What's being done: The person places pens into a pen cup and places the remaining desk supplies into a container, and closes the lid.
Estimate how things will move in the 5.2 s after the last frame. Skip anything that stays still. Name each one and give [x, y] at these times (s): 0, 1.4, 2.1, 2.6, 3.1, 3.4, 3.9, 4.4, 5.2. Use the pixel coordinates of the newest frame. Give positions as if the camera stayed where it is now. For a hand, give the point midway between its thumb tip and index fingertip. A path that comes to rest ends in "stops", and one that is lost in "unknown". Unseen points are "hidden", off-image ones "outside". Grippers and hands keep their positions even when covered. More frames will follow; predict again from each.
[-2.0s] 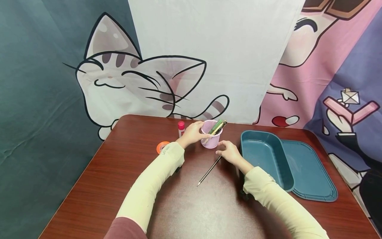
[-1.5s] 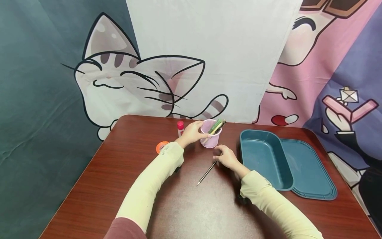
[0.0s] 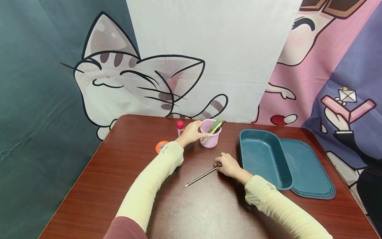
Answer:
black pencil: [203, 176] [209, 165] [223, 149] [232, 134] [236, 122] [234, 122] [230, 127] [227, 127] [222, 128]
right hand: [216, 170] [226, 160] [241, 145] [251, 133] [254, 124] [252, 124] [246, 126] [241, 125] [235, 119]

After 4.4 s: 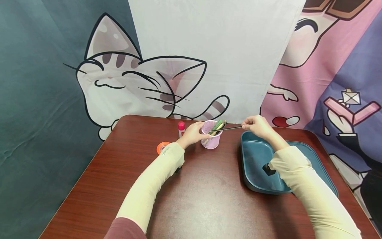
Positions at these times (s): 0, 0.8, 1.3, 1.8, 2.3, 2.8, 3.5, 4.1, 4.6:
black pencil: [228, 129] [224, 129] [221, 130] stops
right hand: [243, 127] [237, 120] [232, 119] [229, 121] [237, 122] [247, 125] [266, 136] [279, 143] [285, 149]

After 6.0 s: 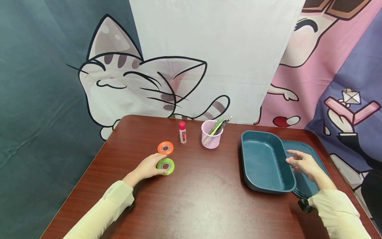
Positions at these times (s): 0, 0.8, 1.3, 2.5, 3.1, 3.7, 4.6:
green tape roll: [166, 166] [166, 166] [166, 167] [180, 159] [194, 158] [208, 159] [232, 154]
left hand: [166, 164] [165, 168] [164, 169] [179, 162] [194, 161] [208, 161] [232, 158]

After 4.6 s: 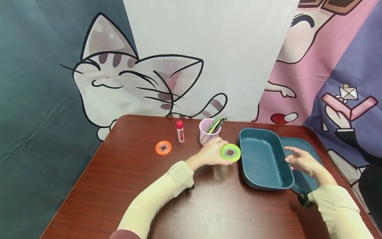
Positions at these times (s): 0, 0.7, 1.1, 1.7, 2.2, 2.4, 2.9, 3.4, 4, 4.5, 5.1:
green tape roll: [230, 153] [248, 152] [257, 153] [264, 163] [261, 167] stops
left hand: [230, 156] [248, 154] [257, 155] [265, 165] [261, 169] [259, 170] [260, 171] [263, 164] [242, 154] [211, 148] [182, 145]

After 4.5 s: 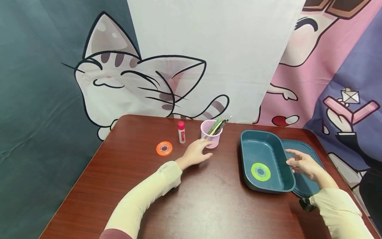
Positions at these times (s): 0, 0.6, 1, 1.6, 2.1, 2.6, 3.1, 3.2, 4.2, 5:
orange tape roll: [164, 148] [164, 148] [164, 148] [165, 148] [165, 148] [170, 148] [182, 147] [186, 148] [215, 150] [239, 148]
left hand: [212, 149] [184, 146] [170, 146] [163, 148] [164, 148] [170, 148] [182, 148] [186, 148] [216, 150] [240, 148]

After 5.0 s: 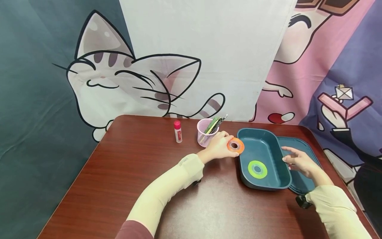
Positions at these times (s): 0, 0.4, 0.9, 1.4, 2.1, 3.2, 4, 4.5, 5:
orange tape roll: [235, 146] [244, 147] [251, 149] stops
left hand: [236, 146] [246, 148] [252, 150] [250, 155] [250, 151] [222, 134] [177, 123] [176, 125] [179, 126]

